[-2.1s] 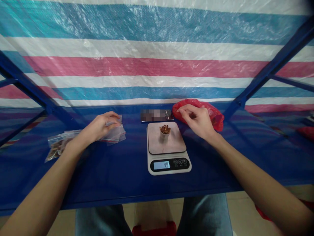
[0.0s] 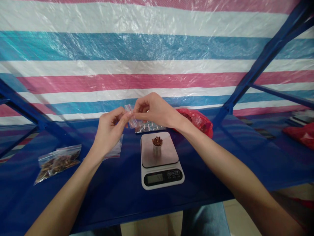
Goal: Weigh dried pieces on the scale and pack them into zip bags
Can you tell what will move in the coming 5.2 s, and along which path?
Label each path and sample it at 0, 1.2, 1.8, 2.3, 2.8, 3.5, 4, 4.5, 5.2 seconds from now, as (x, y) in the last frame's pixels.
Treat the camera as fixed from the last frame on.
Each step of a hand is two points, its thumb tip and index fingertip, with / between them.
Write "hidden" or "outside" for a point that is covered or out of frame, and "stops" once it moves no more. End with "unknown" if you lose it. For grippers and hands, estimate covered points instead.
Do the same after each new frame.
small clear zip bag: (130, 117) (132, 113) (136, 116) (133, 117) (130, 108) (139, 121) (127, 121) (133, 126) (140, 131)
left hand: (133, 112)/(129, 124) (136, 117)/(131, 122) (139, 119)/(139, 130) (135, 124)/(132, 134) (134, 121)/(132, 133) (135, 122)/(139, 106) (132, 120)/(136, 114) (137, 127)/(139, 123) (145, 131)/(144, 127)
right hand: (130, 117)/(136, 119) (132, 116)/(136, 117) (131, 119)/(139, 120) (139, 120)/(141, 123) (142, 117)/(137, 109) (135, 116)/(141, 122) (139, 119)/(132, 126) (146, 130)/(133, 140) (157, 154)/(154, 138)

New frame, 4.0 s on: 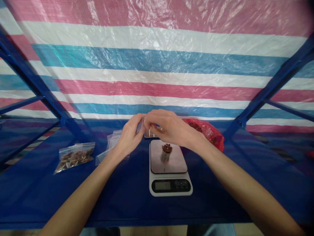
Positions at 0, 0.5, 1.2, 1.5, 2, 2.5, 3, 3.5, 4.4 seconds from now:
small clear zip bag: (143, 126) (147, 131) (152, 136) (152, 137) (151, 138) (151, 138) (150, 137) (147, 132) (145, 130)
small clear plastic cup: (166, 153) (166, 153) (167, 152) (167, 149) (165, 139) (161, 138) (157, 137) (152, 131) (148, 128)
portion of brown dried pieces: (167, 149) (167, 148) (167, 148) (168, 145) (165, 137) (159, 138) (155, 136) (148, 132) (145, 130)
left hand: (146, 125)/(150, 120) (149, 132)/(152, 128) (156, 137)/(156, 133) (159, 140)/(159, 130) (156, 136)/(154, 136) (154, 137)/(153, 137) (151, 137)/(152, 135) (154, 134)/(152, 132) (158, 132)/(154, 132)
right hand: (154, 125)/(147, 131) (159, 136)/(147, 144) (166, 161)/(164, 145) (167, 156)/(166, 145) (164, 145)/(162, 139) (157, 145)/(158, 140) (154, 141)/(157, 137) (155, 131)/(151, 130) (157, 126)/(147, 129)

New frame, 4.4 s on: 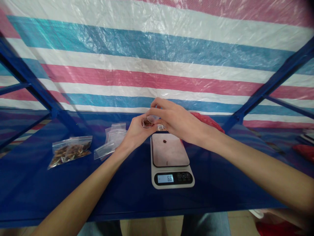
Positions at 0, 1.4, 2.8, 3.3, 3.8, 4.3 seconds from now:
small clear zip bag: (147, 123) (149, 124) (156, 128) (158, 132) (163, 133) (161, 133)
small clear plastic cup: (153, 119) hidden (197, 149) (197, 149) hidden hidden
portion of brown dried pieces: (147, 123) (149, 124) (156, 131) (156, 137) (163, 141) (160, 139)
left hand: (160, 125)/(157, 125) (161, 125)/(157, 124) (170, 141)/(165, 136) (163, 123)/(165, 139) (169, 133)/(168, 132) (163, 119)/(160, 128)
right hand: (161, 119)/(150, 121) (173, 143)/(171, 142) (164, 120)/(161, 125) (167, 124)/(167, 127) (170, 119)/(170, 126) (168, 123)/(169, 127)

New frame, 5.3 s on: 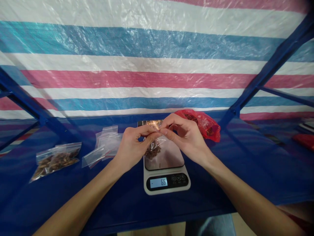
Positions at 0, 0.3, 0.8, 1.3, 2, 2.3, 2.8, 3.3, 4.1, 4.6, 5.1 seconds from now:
small clear zip bag: (154, 144) (151, 144) (152, 141) (153, 142) (157, 139) (163, 138) (156, 143) (157, 142) (154, 142) (155, 144) (154, 139)
portion of brown dried pieces: (153, 151) (150, 148) (151, 147) (152, 146) (157, 147) (163, 147) (155, 150) (155, 148) (153, 145) (155, 148) (152, 146)
left hand: (161, 133)/(161, 136) (159, 132)/(160, 133) (157, 134)/(159, 136) (160, 135)/(161, 139) (150, 122)/(154, 126) (156, 125)/(157, 127) (159, 129)/(161, 130) (157, 126)/(160, 128) (158, 131)/(158, 134) (157, 134)/(162, 136) (152, 123)/(155, 128)
right hand: (160, 129)/(160, 131) (160, 131)/(158, 130) (157, 138)/(160, 136) (159, 135)/(164, 126) (164, 126)/(165, 133) (167, 123)/(166, 130) (163, 129)/(164, 126) (163, 127)/(165, 120) (159, 132)/(162, 134) (158, 137)/(163, 138) (160, 128)/(161, 132)

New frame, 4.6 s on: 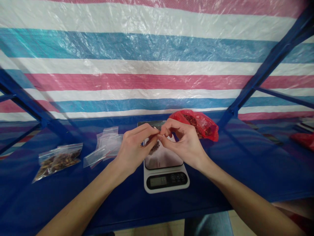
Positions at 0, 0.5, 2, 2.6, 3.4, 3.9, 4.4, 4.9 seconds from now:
small clear zip bag: (155, 144) (153, 139) (111, 136) (113, 137) (130, 138) (133, 140) (130, 140) (132, 133)
portion of brown dried pieces: (154, 147) (151, 145) (108, 141) (114, 141) (130, 143) (134, 146) (128, 145) hidden
left hand: (156, 134)/(161, 135) (151, 123)/(155, 128) (120, 123)/(114, 130) (117, 127)/(115, 123) (132, 131)/(132, 121) (132, 128)/(129, 121) (132, 126)/(124, 126) (135, 125)/(134, 138)
right hand: (157, 137)/(162, 137) (159, 127)/(160, 131) (187, 121)/(190, 130) (178, 133)/(187, 140) (172, 130)/(171, 132) (131, 126)/(133, 131) (133, 134)/(134, 135) (127, 136)/(136, 137)

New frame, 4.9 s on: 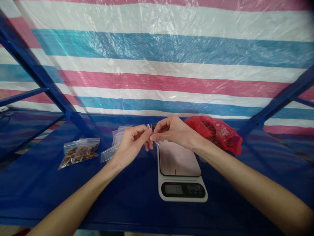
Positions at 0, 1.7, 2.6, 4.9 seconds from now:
small clear zip bag: (149, 135) (137, 143) hidden hidden
pinch of brown dried pieces: hidden hidden (208, 136) (205, 154)
left hand: (156, 129)/(153, 141) (118, 121)/(115, 127) (161, 137)/(156, 146) unknown
right hand: (149, 140)/(156, 141) (205, 160)/(200, 147) (208, 143)/(201, 133) (207, 156)/(205, 158)

